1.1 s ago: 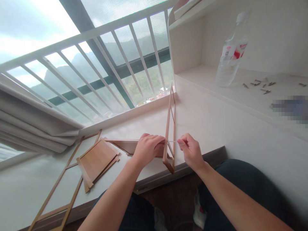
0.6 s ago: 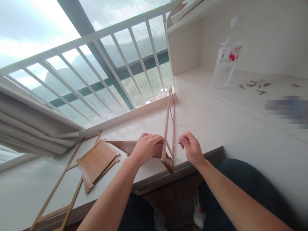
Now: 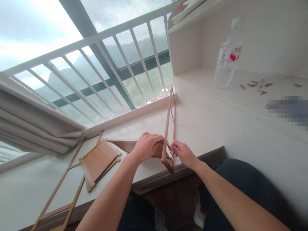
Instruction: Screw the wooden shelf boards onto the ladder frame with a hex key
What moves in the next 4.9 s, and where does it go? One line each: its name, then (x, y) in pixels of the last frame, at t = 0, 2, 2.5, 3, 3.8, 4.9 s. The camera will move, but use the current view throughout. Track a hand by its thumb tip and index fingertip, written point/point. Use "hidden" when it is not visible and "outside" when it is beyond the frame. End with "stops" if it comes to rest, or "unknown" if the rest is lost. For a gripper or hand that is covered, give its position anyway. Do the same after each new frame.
wooden ladder frame: (169, 129) (174, 131) (174, 131) (174, 131) (172, 130) (177, 132)
wooden shelf board: (130, 146) (146, 146) (146, 146) (146, 146) (146, 146) (146, 158)
right hand: (170, 146)/(172, 151) (279, 88)/(274, 91) (266, 93)/(261, 93) (269, 80)/(271, 83) (176, 174)/(175, 182) (180, 187)/(173, 189)

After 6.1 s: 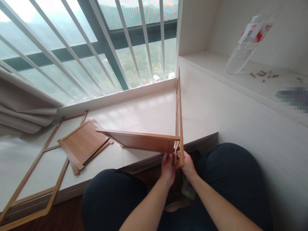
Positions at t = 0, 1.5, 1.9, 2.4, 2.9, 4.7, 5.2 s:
left hand: (174, 153)/(172, 152) (172, 154)/(171, 153) (170, 154)/(170, 153) (170, 159)/(171, 158) (179, 172)/(178, 175) unknown
right hand: (177, 151)/(178, 157) (176, 153)/(175, 154) (176, 151)/(172, 156) (176, 154)/(174, 158) (188, 153)/(186, 161) outside/(300, 72) (293, 83)/(288, 84)

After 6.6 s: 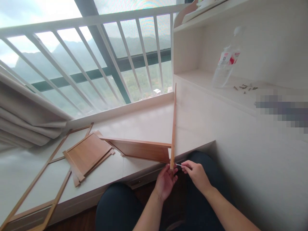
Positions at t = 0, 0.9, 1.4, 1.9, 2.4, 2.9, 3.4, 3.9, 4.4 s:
wooden ladder frame: (174, 127) (174, 128) (174, 128) (172, 131) (169, 132) stops
wooden shelf board: (142, 150) (143, 149) (142, 148) (137, 152) (130, 152) (128, 154) stops
silver hex key: (180, 166) (179, 165) (178, 165) (176, 171) (170, 173) stops
left hand: (169, 165)/(171, 165) (168, 165)/(171, 163) (167, 165)/(170, 163) (165, 168)/(168, 167) (162, 173)/(166, 172) (171, 173)/(172, 170) (170, 171)/(170, 171) stops
right hand: (182, 166)/(180, 167) (182, 165)/(178, 163) (179, 163)/(179, 166) (178, 172)/(179, 177) (170, 173)/(173, 181) (172, 170)/(175, 178) (173, 175)/(175, 173) (175, 170)/(174, 177) (172, 175)/(174, 174)

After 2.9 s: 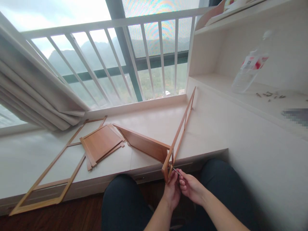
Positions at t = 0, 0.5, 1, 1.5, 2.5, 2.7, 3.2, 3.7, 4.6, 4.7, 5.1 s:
right hand: (178, 169)/(181, 178) (180, 174)/(181, 173) (182, 170)/(180, 177) (179, 175)/(180, 174) (181, 175)/(181, 174) (180, 175)/(181, 171) (180, 174)/(180, 182) (181, 175)/(179, 176) stops

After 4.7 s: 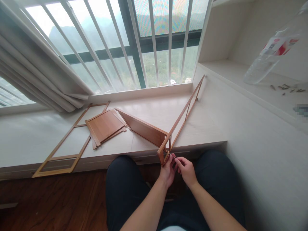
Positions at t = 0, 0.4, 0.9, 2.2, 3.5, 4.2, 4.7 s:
left hand: (172, 155)/(172, 155) (173, 156)/(172, 155) (170, 159)/(172, 158) (178, 170)/(179, 174) (180, 176)/(180, 179) stops

